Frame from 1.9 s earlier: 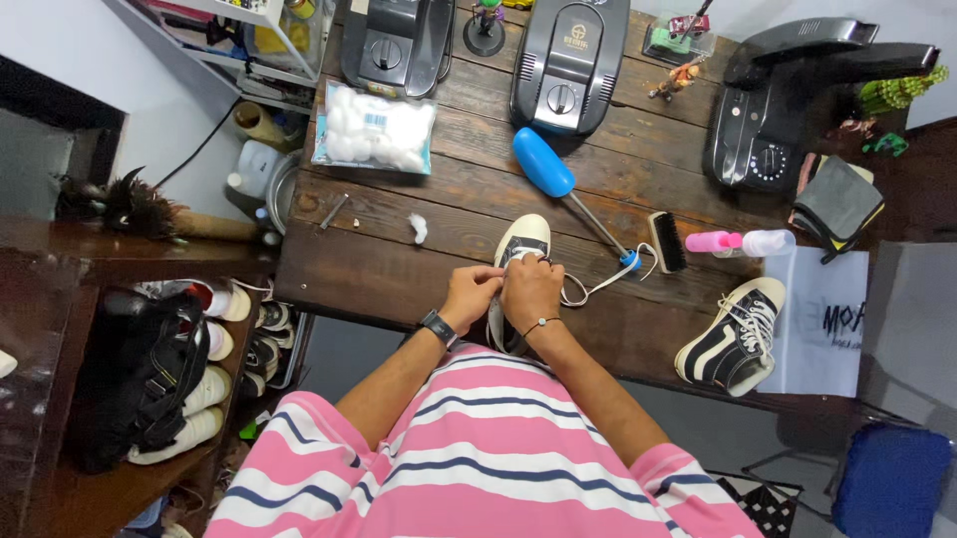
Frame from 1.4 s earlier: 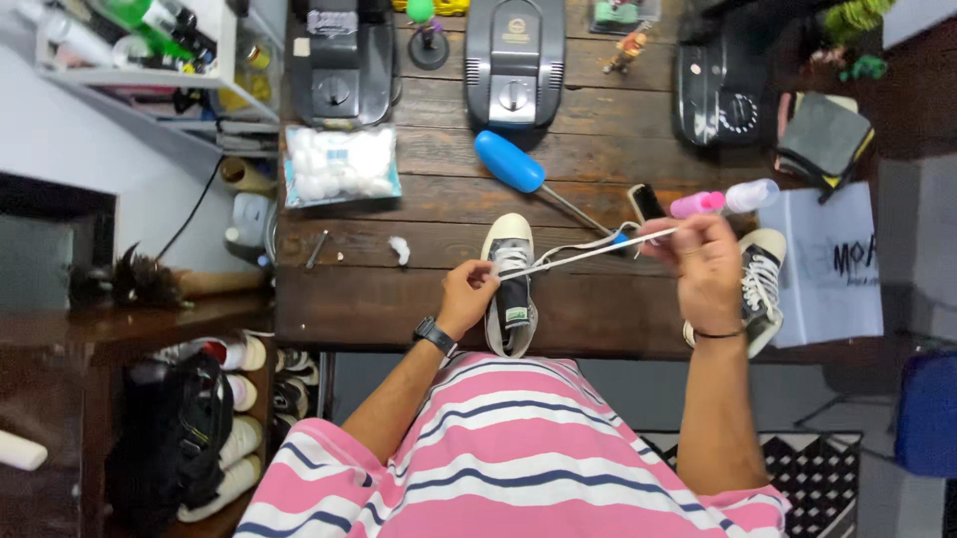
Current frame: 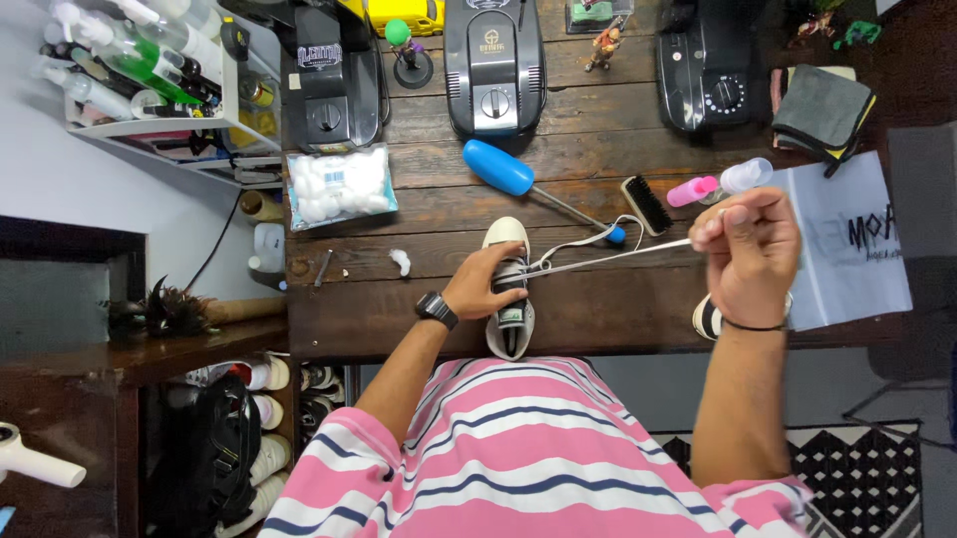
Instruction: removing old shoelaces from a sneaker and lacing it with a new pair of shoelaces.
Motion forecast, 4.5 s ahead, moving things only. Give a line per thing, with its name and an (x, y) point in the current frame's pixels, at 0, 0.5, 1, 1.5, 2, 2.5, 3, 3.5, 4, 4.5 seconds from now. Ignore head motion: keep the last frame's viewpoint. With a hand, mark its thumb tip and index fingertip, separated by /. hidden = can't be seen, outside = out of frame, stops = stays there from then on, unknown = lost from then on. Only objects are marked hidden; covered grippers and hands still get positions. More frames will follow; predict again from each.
white shoelace: (561, 266) (584, 275) (501, 277) (516, 268) (520, 262) (516, 269) (504, 261) (492, 258) stops
left hand: (522, 293)/(523, 247) (530, 294)/(523, 280) (464, 303)/(443, 323) (525, 250)/(531, 268) (483, 232)/(482, 253) (494, 246)/(490, 270) (521, 284)/(519, 281) stops
right hand: (734, 207)/(741, 209) (786, 239)/(790, 236) (525, 268)/(523, 262) (531, 246)/(533, 269) (601, 285)/(600, 281) (573, 281)/(569, 278) (532, 274)/(538, 272) (529, 279)/(532, 278) stops

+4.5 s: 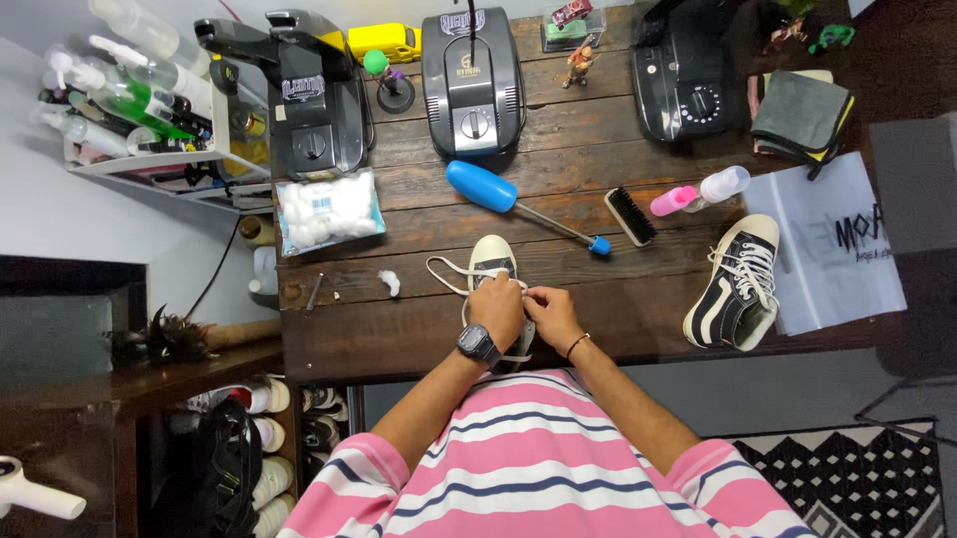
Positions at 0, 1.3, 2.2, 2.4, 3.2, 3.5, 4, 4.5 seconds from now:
white shoelace: (481, 273) (454, 297) (488, 289) (488, 290) (466, 306) (461, 319) (491, 300) (492, 291)
left hand: (516, 298)/(510, 296) (291, 276)/(292, 270) (483, 298)/(479, 297) (482, 297)/(477, 295) (442, 313)/(441, 309) (432, 321)/(432, 327) (427, 327)/(425, 334) (448, 304)/(450, 280)
right hand: (523, 298)/(518, 293) (514, 298)/(505, 286) (507, 290)/(511, 289) (501, 267)/(486, 263) (490, 275)/(487, 272) (469, 310)/(476, 304) (597, 241)/(599, 273) (530, 278)/(529, 288)

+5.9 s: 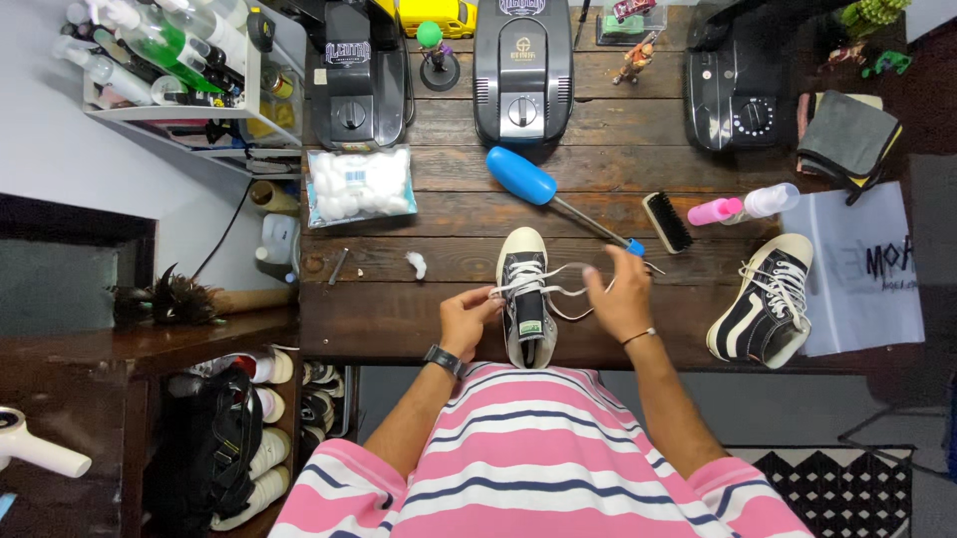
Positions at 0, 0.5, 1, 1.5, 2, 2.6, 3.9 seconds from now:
white shoelace: (531, 282) (534, 277) (536, 277) (529, 275) (526, 283) (569, 289) (525, 285)
left hand: (500, 302)/(494, 290) (506, 302)/(499, 291) (508, 302)/(501, 300) (512, 285)/(510, 285) (485, 272)/(485, 296) (520, 288)/(521, 287) (483, 294)/(484, 285)
right hand: (591, 271)/(593, 257) (517, 315)/(520, 308) (514, 310)/(516, 308) (517, 309)/(519, 309) (564, 279)/(562, 276) (785, 232)/(784, 233) (533, 287)/(541, 293)

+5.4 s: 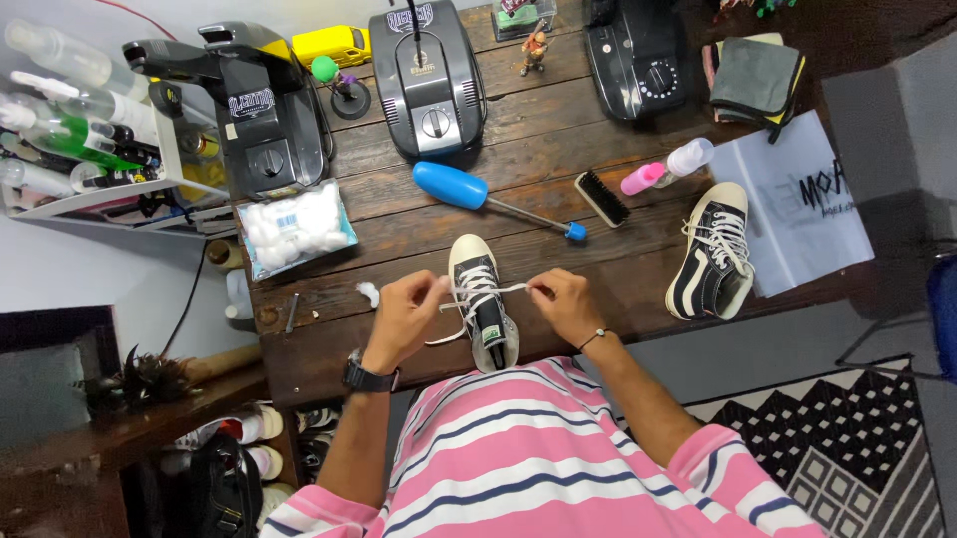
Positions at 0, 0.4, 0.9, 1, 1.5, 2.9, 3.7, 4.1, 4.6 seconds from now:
white shoelace: (478, 291) (478, 285) (472, 281) (472, 281) (472, 281) (392, 356) (483, 299) (467, 293) (459, 293)
black and white high-top sneaker: (483, 302) (482, 296) (482, 295) (482, 295) (481, 297) (476, 304) (470, 306) (462, 307) (449, 312)
left hand: (447, 280)/(442, 301) (488, 314)/(486, 310) (496, 314)/(491, 308) (496, 313)/(491, 308) (496, 311)/(493, 309) (317, 381)/(316, 379) (468, 319)/(471, 309) (454, 308)/(457, 325) (436, 315)/(436, 307)
right hand: (531, 290)/(529, 288) (517, 292)/(518, 286) (509, 294)/(509, 291) (507, 297)/(507, 292) (500, 299)/(504, 294) (463, 320)/(466, 312) (563, 281)/(567, 271) (491, 288)/(485, 295) (501, 252)/(514, 276)

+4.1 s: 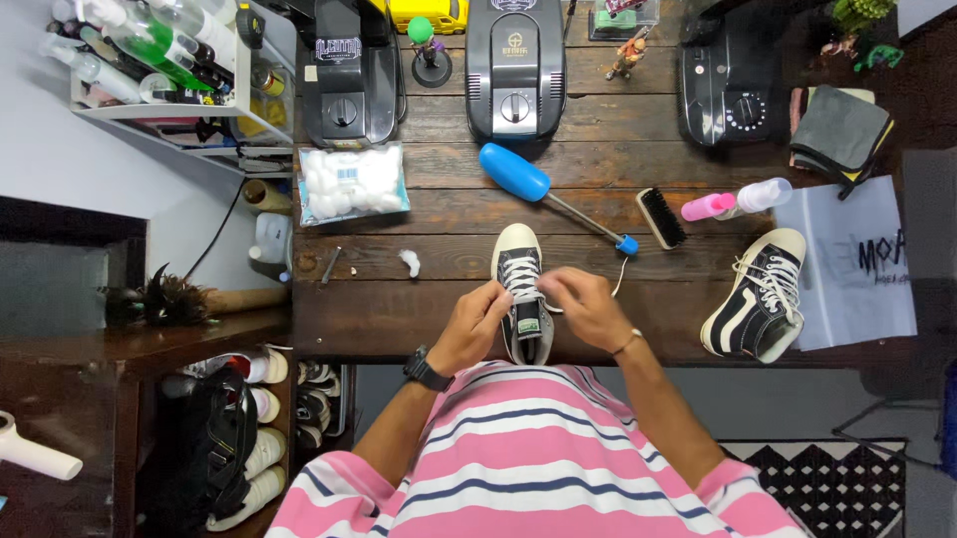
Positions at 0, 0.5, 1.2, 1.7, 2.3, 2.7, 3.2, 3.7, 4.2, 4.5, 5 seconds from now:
white shoelace: (522, 281) (518, 279) (520, 281) (519, 283) (526, 284) (526, 279) (529, 282) (510, 279) (516, 281) (534, 281) (549, 278)
left hand: (508, 293)/(506, 310) (492, 296)/(496, 288) (503, 308)/(501, 300) (504, 308)/(500, 303) (515, 310)/(511, 300) (517, 311)/(515, 300) (520, 317)/(530, 280) (486, 269)/(509, 273) (499, 268)/(511, 272) (536, 281)/(541, 303) (521, 261)/(513, 282)
right hand: (546, 281)/(537, 287) (568, 248)/(575, 275) (535, 305)/(535, 297) (512, 323)/(515, 310) (563, 254)/(555, 266) (560, 255)/(547, 267) (560, 271)/(549, 283) (527, 269)/(527, 271) (528, 293)/(537, 300) (564, 287)/(563, 296) (605, 302)/(605, 297)

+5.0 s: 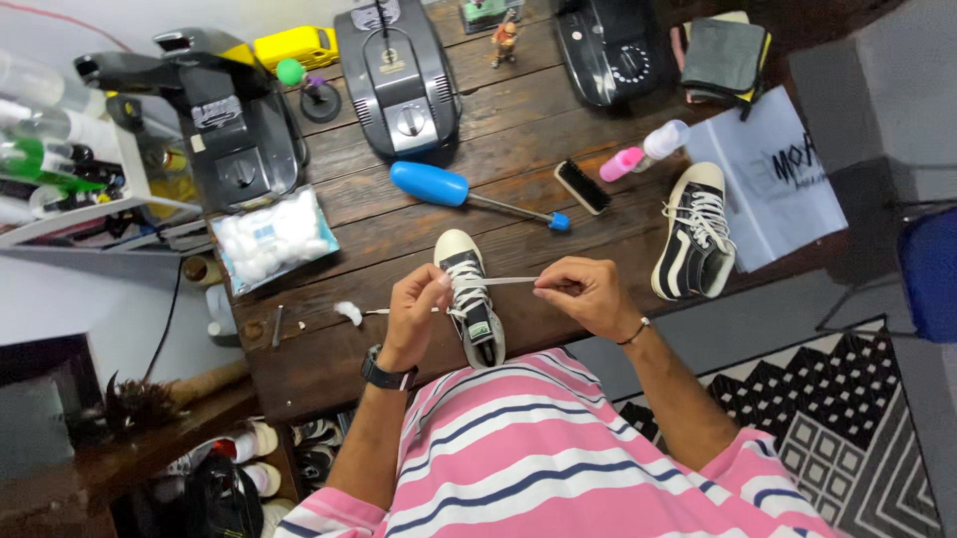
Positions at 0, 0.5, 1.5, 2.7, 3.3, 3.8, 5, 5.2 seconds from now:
white shoelace: (478, 282) (481, 285) (473, 290) (462, 288) (448, 296) (415, 318) (477, 302) (475, 299)
left hand: (447, 275)/(446, 297) (457, 279)/(457, 297) (478, 320)/(478, 308) (456, 297)/(465, 300) (421, 314)/(437, 314) (375, 323)/(395, 322) (458, 330)/(461, 318) (447, 326)/(453, 317)
right hand: (538, 290)/(537, 286) (543, 285)/(540, 286) (489, 306)/(491, 300) (486, 307)/(498, 306) (499, 319)/(480, 302) (488, 331)/(466, 299) (554, 257)/(550, 246) (553, 299)/(552, 282)

